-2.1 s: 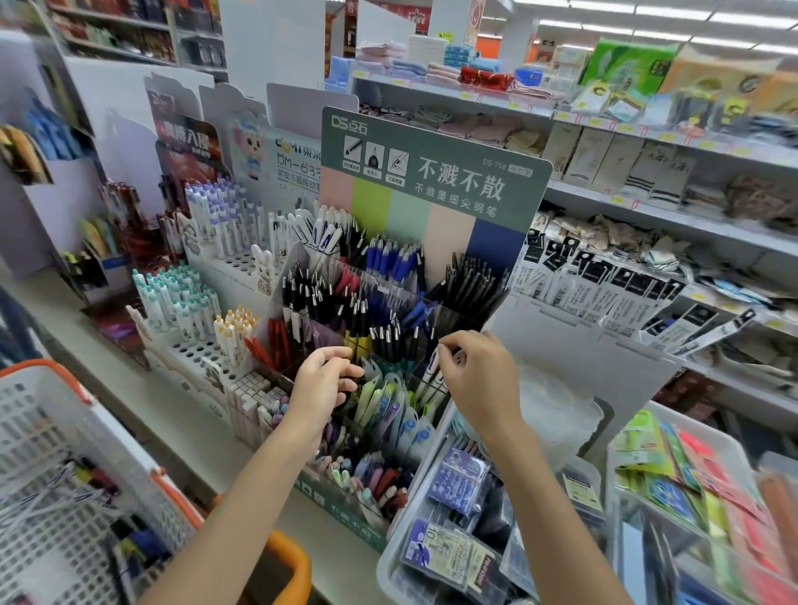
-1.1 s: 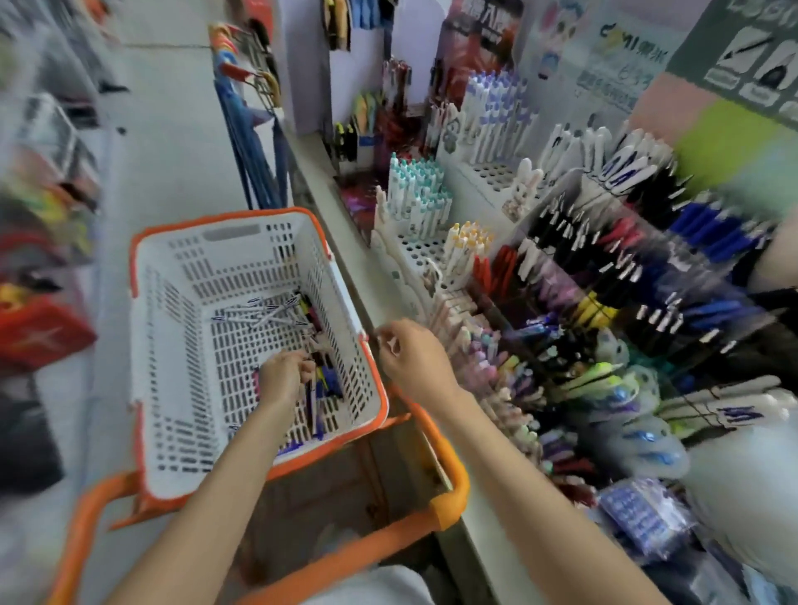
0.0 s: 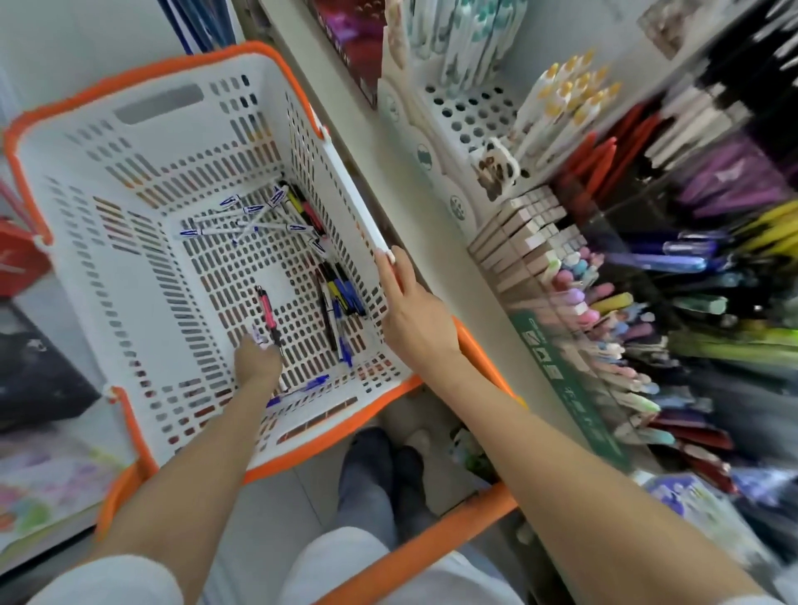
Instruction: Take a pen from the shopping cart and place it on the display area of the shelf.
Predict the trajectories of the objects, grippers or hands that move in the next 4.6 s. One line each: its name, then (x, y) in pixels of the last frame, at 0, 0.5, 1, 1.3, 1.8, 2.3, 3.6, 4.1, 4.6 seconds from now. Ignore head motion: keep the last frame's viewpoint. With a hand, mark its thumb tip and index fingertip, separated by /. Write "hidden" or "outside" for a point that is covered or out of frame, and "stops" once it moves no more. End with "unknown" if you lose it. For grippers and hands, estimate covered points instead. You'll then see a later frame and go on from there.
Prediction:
pink and black pen: (267, 313) (267, 313) (267, 313) hidden hidden hidden (257, 438) (249, 463) (238, 462)
blue ballpoint pen: (342, 337) (342, 337) (342, 337) (342, 337) (352, 349) hidden (247, 384) (232, 409) (221, 428)
yellow and black pen: (335, 292) (335, 292) (335, 292) (335, 292) (335, 292) hidden (299, 317) (300, 327) (299, 329)
black pen: (324, 313) (324, 313) (324, 313) (324, 313) hidden hidden (277, 348) (273, 360) (268, 370)
blue ballpoint pen: (299, 390) (306, 380) (257, 303) (285, 293) hidden hidden (256, 444) (242, 480) (222, 491)
white pen with blue markings: (258, 337) (309, 371) (281, 324) (263, 295) (311, 277) (329, 310) (230, 356) (220, 362) (222, 356)
left hand: (269, 352)/(251, 342) (298, 392)/(294, 378) (258, 311)/(248, 312) (310, 301)/(266, 313) (354, 320)/(317, 314) (329, 335)/(329, 338) (301, 360)/(314, 311) (297, 374)/(319, 319) (298, 362)/(320, 324)
right hand: (398, 314)/(386, 253) (395, 312)/(384, 255) (397, 314)/(385, 256) (397, 313)/(385, 255) (394, 315)/(385, 257) (397, 314)/(383, 258) (288, 265)/(277, 214) (277, 276)/(254, 230) (266, 280)/(260, 233)

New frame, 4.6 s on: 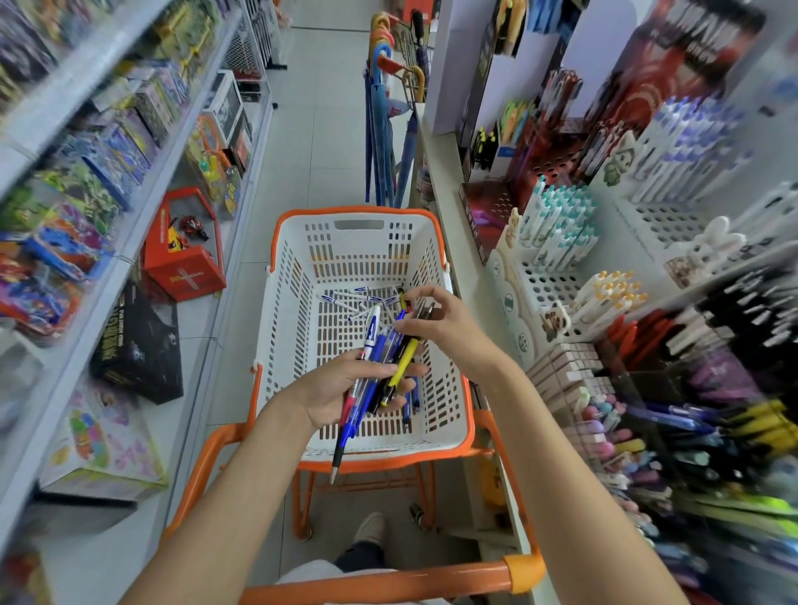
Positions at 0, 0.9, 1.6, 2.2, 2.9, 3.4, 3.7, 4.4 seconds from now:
pink and black pen: (345, 413) (363, 384) (381, 363) (455, 384) outside outside outside hidden
blue ballpoint pen: (384, 357) (359, 331) (377, 322) (478, 363) (778, 406) outside outside outside
yellow and black pen: (405, 358) (358, 318) (367, 320) (451, 351) (673, 337) (736, 316) (735, 320) (732, 303)
black pen: (391, 362) hidden (360, 310) (446, 341) (667, 323) (736, 296) (738, 299) (733, 280)
blue ballpoint pen: (363, 393) (365, 361) (357, 366) (423, 389) (630, 382) (688, 372) (681, 372) (675, 357)
white pen with blue markings: (367, 349) (344, 347) (346, 338) (422, 361) (623, 362) (683, 346) (679, 347) (673, 331)
left hand: (400, 372)/(421, 357) (366, 326)/(374, 323) (380, 337)/(384, 331) (459, 374)/(467, 364) (674, 363)/(696, 364) (746, 349)/(758, 352) (742, 352)/(749, 360) (737, 334)/(747, 343)
right hand: (399, 325)/(405, 301) (379, 346)/(373, 331) (414, 344)/(411, 347) (463, 344)/(468, 336) outside outside outside outside

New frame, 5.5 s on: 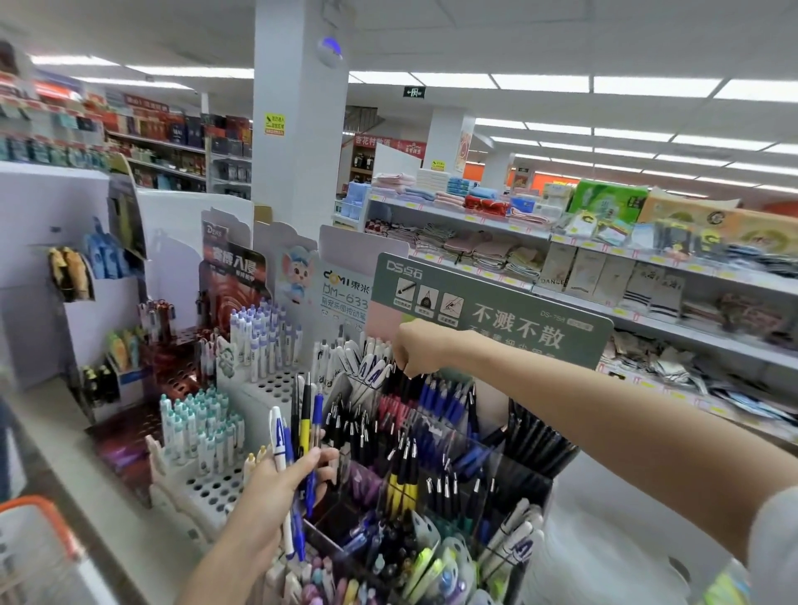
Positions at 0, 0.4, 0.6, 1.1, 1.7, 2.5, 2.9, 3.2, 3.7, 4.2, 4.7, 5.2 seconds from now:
blue ballpoint pen: (314, 452) (311, 452) (316, 454) (318, 458) (319, 462) (327, 465) (328, 465) (327, 466) (341, 462) (420, 450) (474, 370) (467, 358)
yellow and black pen: (304, 435) (302, 437) (307, 439) (309, 442) (309, 447) (318, 454) (319, 454) (318, 453) (333, 446) (413, 429) (398, 421) (386, 427)
black pen: (295, 422) (293, 422) (298, 422) (300, 426) (300, 429) (309, 436) (309, 436) (309, 438) (324, 435) (404, 421) (388, 416) (378, 413)
blue ballpoint pen: (294, 499) (293, 506) (296, 506) (299, 512) (298, 521) (307, 524) (305, 523) (306, 522) (317, 518) (389, 496) (382, 478) (370, 489)
white pen with blue markings: (282, 479) (281, 483) (285, 482) (287, 488) (286, 495) (294, 499) (294, 498) (295, 498) (304, 491) (379, 465) (371, 456) (360, 468)
left hand: (319, 454)/(334, 455) (317, 459)/(330, 459) (321, 460)/(330, 457) (322, 465)/(333, 464) (323, 472)/(332, 469) (329, 477)/(335, 476) (329, 477)/(331, 475) (330, 476)/(338, 473) (346, 468)/(359, 465) (422, 454)/(437, 444) (407, 439)/(420, 428) (398, 445)/(409, 432)
right hand: (416, 361)/(411, 366) (416, 328)/(409, 339) (439, 344)/(431, 355) (430, 346)/(408, 348) (419, 357)/(413, 361) (437, 349)/(431, 355) (429, 350)/(422, 360) (411, 382)/(430, 375) (406, 352)/(410, 354) (430, 389)/(426, 385) (496, 328)/(493, 320) (490, 315)/(486, 306)

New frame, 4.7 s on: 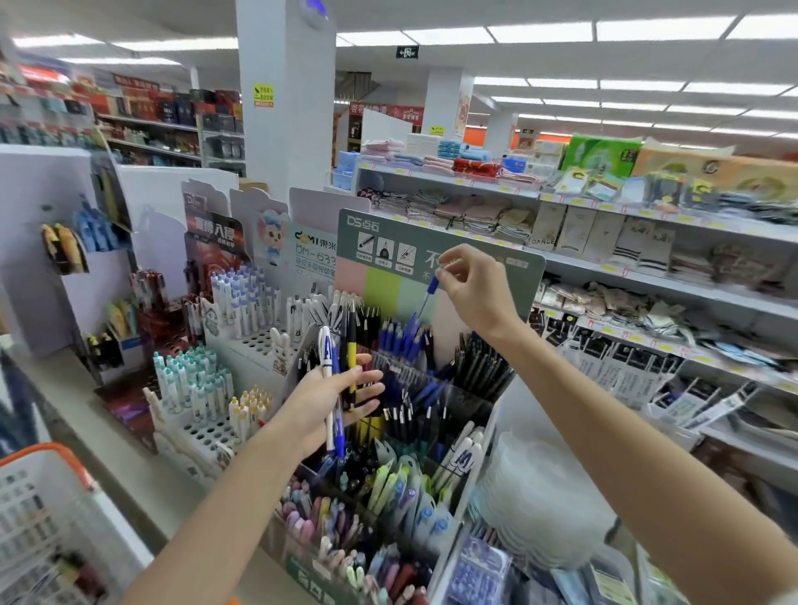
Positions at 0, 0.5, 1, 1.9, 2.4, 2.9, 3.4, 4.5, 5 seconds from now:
blue ballpoint pen: (420, 309) (415, 299) (405, 328) (401, 340) (400, 339) hidden hidden hidden hidden
yellow and black pen: (352, 357) (340, 361) (334, 366) (331, 372) (333, 372) (371, 367) (379, 366) hidden hidden
black pen: (343, 353) (332, 350) (326, 355) (321, 362) (325, 363) (362, 362) (286, 379) (356, 386) (488, 308)
blue ballpoint pen: (338, 405) (326, 413) (319, 418) (314, 422) (317, 422) (345, 418) (288, 425) (336, 439) (367, 413)
white pen with blue markings: (328, 387) (317, 396) (309, 400) (305, 405) (308, 405) (338, 393) (275, 403) (329, 422) (359, 397)
left hand: (359, 371)/(373, 363) (350, 377)/(362, 366) (344, 382)/(356, 372) (341, 388)/(352, 375) (342, 388)/(353, 376) (374, 377)/(395, 371) (304, 383)/(320, 377) (361, 400)/(382, 397) (381, 371)/(399, 370)
right hand: (441, 271)/(439, 264) (436, 259)/(434, 252) (417, 297)/(410, 304) (411, 317)/(417, 322) (422, 313)/(412, 321) (380, 320)/(376, 303) (388, 330)/(388, 315) (373, 346)/(370, 330) (509, 267)/(516, 252)

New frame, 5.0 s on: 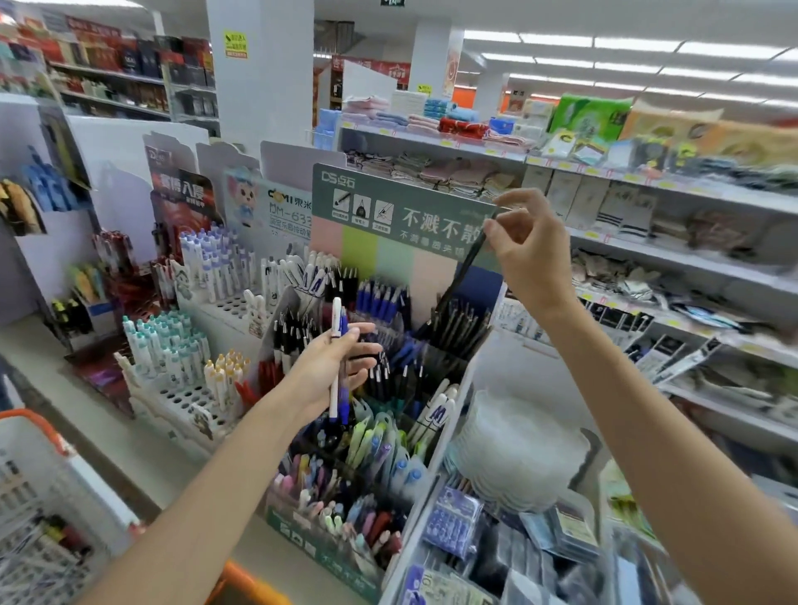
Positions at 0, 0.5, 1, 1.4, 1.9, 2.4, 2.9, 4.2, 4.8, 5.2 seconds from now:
black pen: (465, 266) (466, 314) (452, 310) (456, 318) (467, 308) (442, 324) hidden hidden hidden hidden
blue ballpoint pen: (344, 372) (375, 369) (369, 371) (371, 382) (364, 389) (372, 390) (370, 363) (383, 280) (375, 298) (384, 301)
white pen with blue markings: (335, 357) (365, 357) (352, 371) (355, 379) (347, 384) (356, 386) (356, 362) (304, 368) (326, 370) (316, 370)
left hand: (358, 331)/(376, 330) (383, 348)/(408, 341) (381, 356)/(400, 343) (384, 363)/(402, 351) (378, 367)/(397, 353) (386, 370)/(403, 357) (388, 341)/(406, 337) (324, 338)/(344, 337) (347, 338)/(367, 339) (338, 340)/(358, 342)
right hand: (487, 223)/(494, 207) (474, 292)/(480, 279) (463, 294)/(462, 286) (468, 290)/(467, 283) (483, 267)/(483, 266) (449, 315)/(450, 305) (388, 306)/(386, 303) (393, 254)/(387, 242) (382, 273)/(379, 269) (389, 274)/(388, 275)

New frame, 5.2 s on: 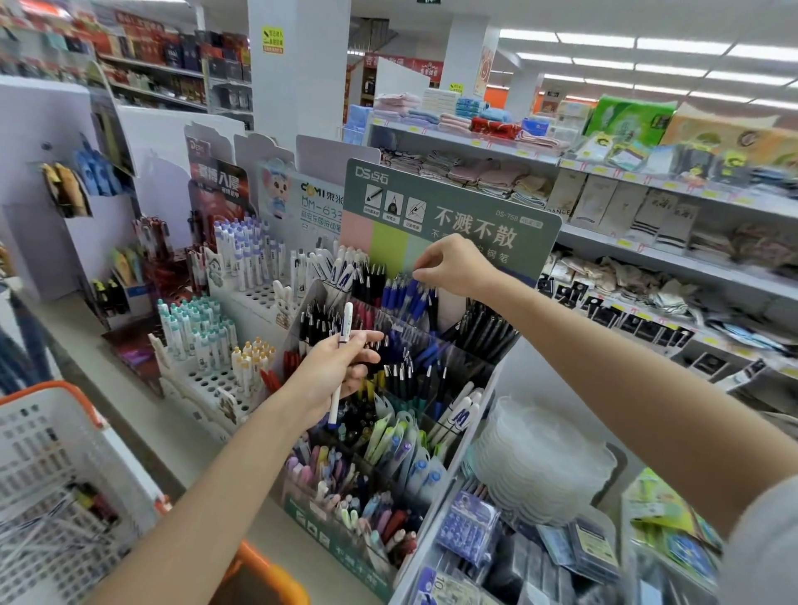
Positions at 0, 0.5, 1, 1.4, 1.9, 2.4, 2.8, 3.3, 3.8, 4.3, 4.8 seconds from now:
white pen with blue markings: (340, 364) (349, 367) (327, 374) (340, 383) (327, 364) (327, 367) (327, 367) (330, 374) (363, 349) (457, 355) (451, 405)
left hand: (364, 336)/(383, 339) (373, 339)/(392, 341) (352, 347)/(372, 347) (363, 355)/(384, 356) (350, 338)/(369, 339) (351, 340)/(369, 341) (351, 341)/(369, 342) (353, 347)/(373, 347) (371, 329)/(389, 338) (352, 319)/(361, 306) (352, 337)/(364, 325)
right hand: (417, 273)/(416, 274) (412, 282)/(412, 284) (411, 275)/(414, 278) (416, 282)/(416, 285) (426, 266)/(423, 268) (415, 274)/(415, 274) (411, 266)/(421, 273) (404, 294)/(422, 304) (399, 279)/(396, 279) (473, 308)/(472, 306) (453, 377)/(464, 385)

